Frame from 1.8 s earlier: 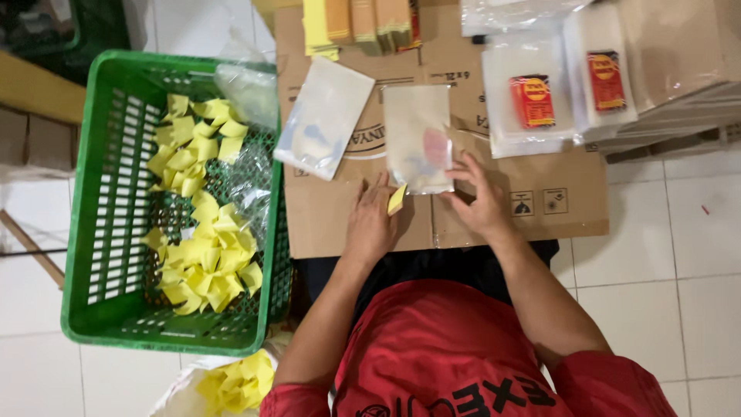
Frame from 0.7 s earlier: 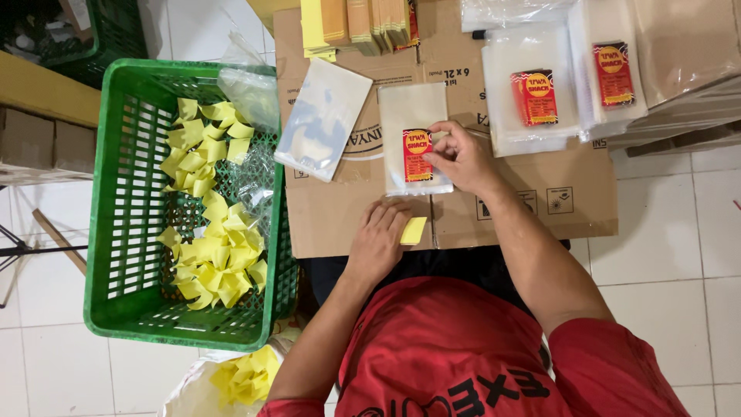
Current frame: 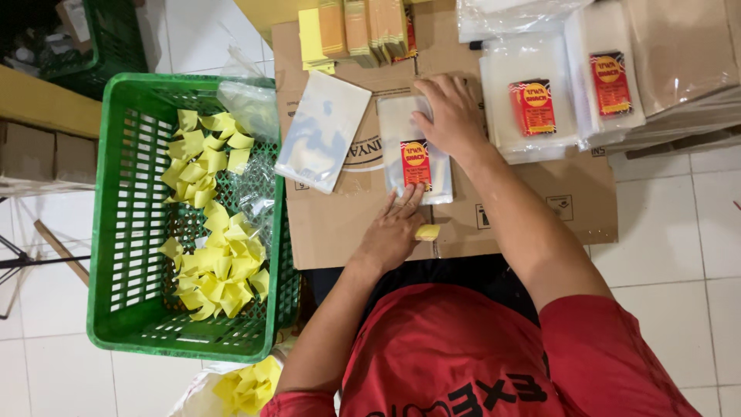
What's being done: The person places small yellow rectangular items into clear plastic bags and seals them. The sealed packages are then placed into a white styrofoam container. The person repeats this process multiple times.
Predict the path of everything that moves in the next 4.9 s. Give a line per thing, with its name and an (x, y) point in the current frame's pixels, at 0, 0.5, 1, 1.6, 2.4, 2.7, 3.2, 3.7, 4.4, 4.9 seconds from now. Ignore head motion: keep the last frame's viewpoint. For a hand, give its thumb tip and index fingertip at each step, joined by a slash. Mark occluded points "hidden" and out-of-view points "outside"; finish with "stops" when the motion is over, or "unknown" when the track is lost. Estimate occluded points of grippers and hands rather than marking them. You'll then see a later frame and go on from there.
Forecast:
stack of red snack labels with yellow backing: (427, 233) (430, 233) (430, 234) (431, 233) (431, 233) (430, 234) (431, 235) (429, 234) (430, 233) (365, 212)
clear plastic bag: (415, 149) (417, 149) (416, 150) (417, 149) (417, 148) (417, 150) (417, 150) (417, 149) (416, 149) (433, 155)
left hand: (419, 240)/(420, 226) (418, 238)/(422, 225) (418, 238)/(422, 225) (418, 239)/(423, 224) (418, 237)/(421, 224) (421, 236)/(423, 223) (418, 234)/(425, 221) (417, 235)/(424, 222) (418, 237)/(425, 220) (388, 217)/(380, 197)
right hand: (417, 117)/(420, 83) (415, 114)/(414, 96) (415, 111)/(422, 101) (419, 105)/(410, 100) (409, 110)/(411, 103) (406, 108)/(414, 103) (413, 113)/(410, 100) (414, 116)/(410, 99) (408, 111)/(407, 107) (452, 86)/(461, 87)

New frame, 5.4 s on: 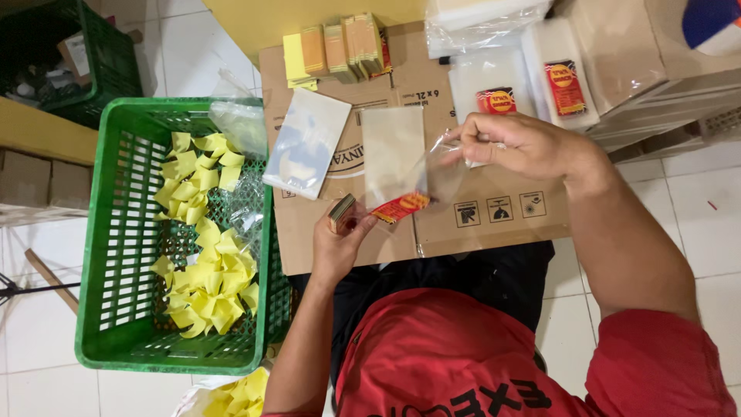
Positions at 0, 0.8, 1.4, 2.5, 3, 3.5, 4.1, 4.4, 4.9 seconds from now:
stack of red snack labels with yellow backing: (342, 212) (331, 217) (324, 222) (330, 207) (341, 218) (365, 211) (376, 230) (371, 231) (364, 236)
red snack label: (399, 207) (400, 223) (404, 224) (416, 210) (400, 185) (413, 166) (501, 128) (497, 114) (498, 120)
clear plastic bag: (411, 193) (409, 215) (411, 214) (425, 201) (416, 179) (424, 161) (498, 114) stops
left hand: (374, 219)/(365, 211) (363, 220)/(355, 216) (355, 224)/(350, 223) (358, 206)/(352, 200) (376, 222)/(367, 214) (396, 211)/(388, 206) (400, 230)/(394, 220) (395, 231)/(388, 221) (386, 236)/(382, 226)
right hand: (469, 159)/(466, 152) (453, 213)/(430, 201) (465, 204)/(438, 210) (464, 165)/(469, 132) (471, 164)/(491, 130) (447, 194)/(453, 171) (513, 119)/(521, 96) (456, 148)/(469, 109) (491, 164)/(489, 113)

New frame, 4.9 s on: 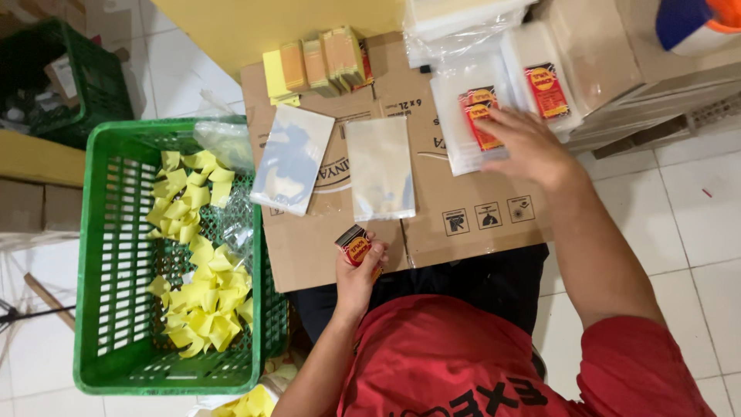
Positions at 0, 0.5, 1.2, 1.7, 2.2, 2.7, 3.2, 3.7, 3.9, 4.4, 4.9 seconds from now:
stack of red snack labels with yellow backing: (355, 246) (332, 218) (378, 229) (374, 230) (372, 237) (359, 241) (294, 278) (343, 268) (363, 263) (410, 242) (408, 242)
red snack label: hidden hidden hidden hidden hidden (374, 240) (328, 278) (397, 170) (397, 175) (393, 178) (393, 179)
left hand: (377, 245)/(373, 235) (344, 223)/(345, 210) (385, 227)/(386, 212) (387, 222)/(373, 205) (383, 224)/(368, 209) (374, 242)/(368, 224) (314, 281)/(313, 272) (259, 298)/(259, 280) (359, 267)/(362, 253) (407, 248)/(404, 236) (404, 248)/(403, 238)
right hand: (480, 169)/(476, 118) (442, 212)/(442, 167) (395, 222)/(395, 207) (375, 288)/(385, 207) (377, 292)/(379, 211) (379, 245)/(382, 221) (341, 277)/(342, 269) (408, 167)/(413, 145) (405, 172)/(409, 152) (393, 184)/(404, 153) (382, 141)/(381, 116)

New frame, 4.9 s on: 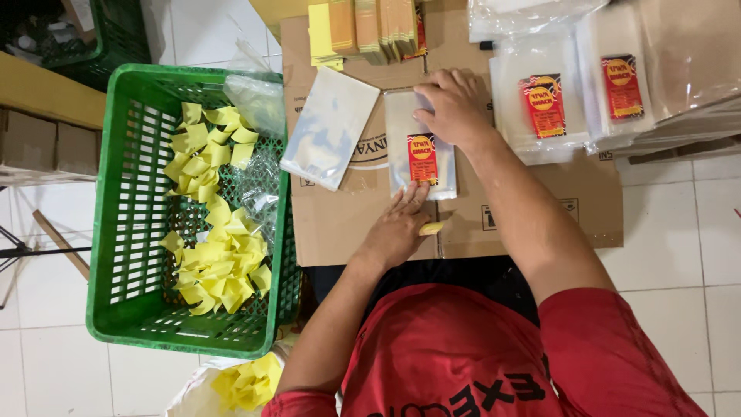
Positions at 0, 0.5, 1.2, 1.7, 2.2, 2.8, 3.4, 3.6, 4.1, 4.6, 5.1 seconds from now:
stack of red snack labels with yellow backing: (431, 228) (433, 230) (433, 231) (433, 230) (435, 231) (434, 231) (429, 227) (369, 205) (352, 199) (358, 210) (360, 215)
red snack label: (423, 160) (424, 159) (424, 159) (425, 158) (424, 159) (424, 158) (427, 159) (433, 156) (439, 191) (436, 177) (449, 192)
clear plastic bag: (420, 145) (419, 144) (420, 143) (420, 144) (421, 143) (421, 145) (422, 148) (438, 145) (452, 185) (447, 177) (461, 190)
left hand: (427, 234)/(426, 223) (428, 235)/(427, 223) (425, 237)/(427, 224) (424, 237)/(425, 226) (424, 237)/(427, 225) (426, 238)/(428, 225) (427, 230)/(426, 218) (387, 203)/(381, 188) (389, 197)/(386, 198) (396, 220)/(387, 214) (399, 222)/(390, 213)
right hand: (416, 117)/(418, 89) (426, 96)/(420, 87) (423, 108)/(419, 91) (420, 104)/(417, 91) (427, 104)/(417, 92) (416, 98)/(418, 93) (433, 85)/(438, 89) (475, 79)/(481, 78) (502, 165)/(489, 165) (531, 155)/(502, 157) (549, 156)/(525, 167)

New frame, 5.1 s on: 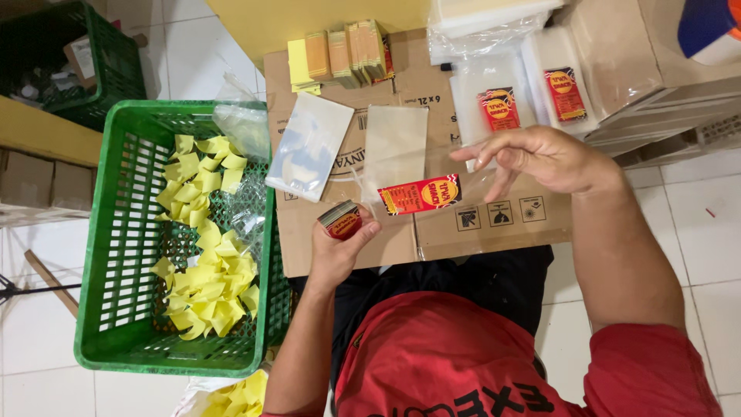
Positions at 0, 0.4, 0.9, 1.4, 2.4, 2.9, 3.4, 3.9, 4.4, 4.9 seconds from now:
stack of red snack labels with yellow backing: (340, 220) (367, 191) (418, 211) (380, 231) (378, 233) (396, 224) (383, 228) (318, 247) (90, 383) outside
red snack label: (419, 195) (427, 145) (457, 146) (504, 127) (497, 115) (493, 129) stops
clear plastic bag: (427, 190) (443, 138) (462, 135) (500, 113) (491, 110) (488, 121) stops
red snack label: hidden hidden hidden hidden hidden hidden hidden hidden (120, 315) outside
left hand: (377, 226)/(368, 218) (399, 194)/(387, 181) (444, 209)/(435, 206) (397, 225)/(398, 220) (396, 230)/(397, 225) (404, 227)/(407, 211) (393, 221)/(382, 204) (339, 237)/(334, 228) (112, 358)/(114, 349) outside
right hand: (499, 154)/(480, 166) (554, 86)/(562, 76) (472, 171)/(491, 146) (502, 172)/(517, 134) (486, 162)/(492, 129) (405, 221)/(406, 201) (390, 277)/(392, 205) (327, 266)/(326, 234) (99, 298)/(104, 286) outside

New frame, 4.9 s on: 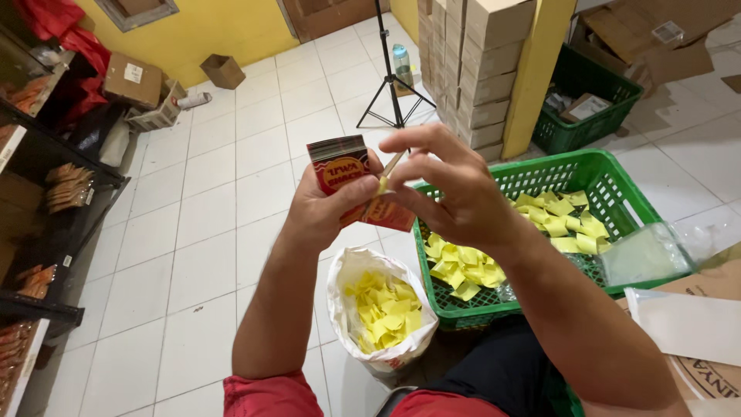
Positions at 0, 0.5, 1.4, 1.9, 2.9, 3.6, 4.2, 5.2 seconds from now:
stack of red snack labels with yellow backing: (340, 166) (399, 186) (623, 325) (639, 356) (652, 412) stops
red snack label: (386, 206) (468, 157) outside outside (712, 362) stops
yellow backing paper: (384, 182) (434, 188) hidden hidden hidden hidden hidden hidden
left hand: (371, 183)/(375, 167) (415, 200)/(410, 188) (622, 329)/(638, 321) (632, 358)/(647, 350) (639, 415)/(651, 405) (637, 411)/(647, 400) stops
right hand: (387, 192)/(394, 182) (486, 158)/(502, 153) (668, 410)/outside (703, 408)/outside (709, 363)/outside outside outside outside

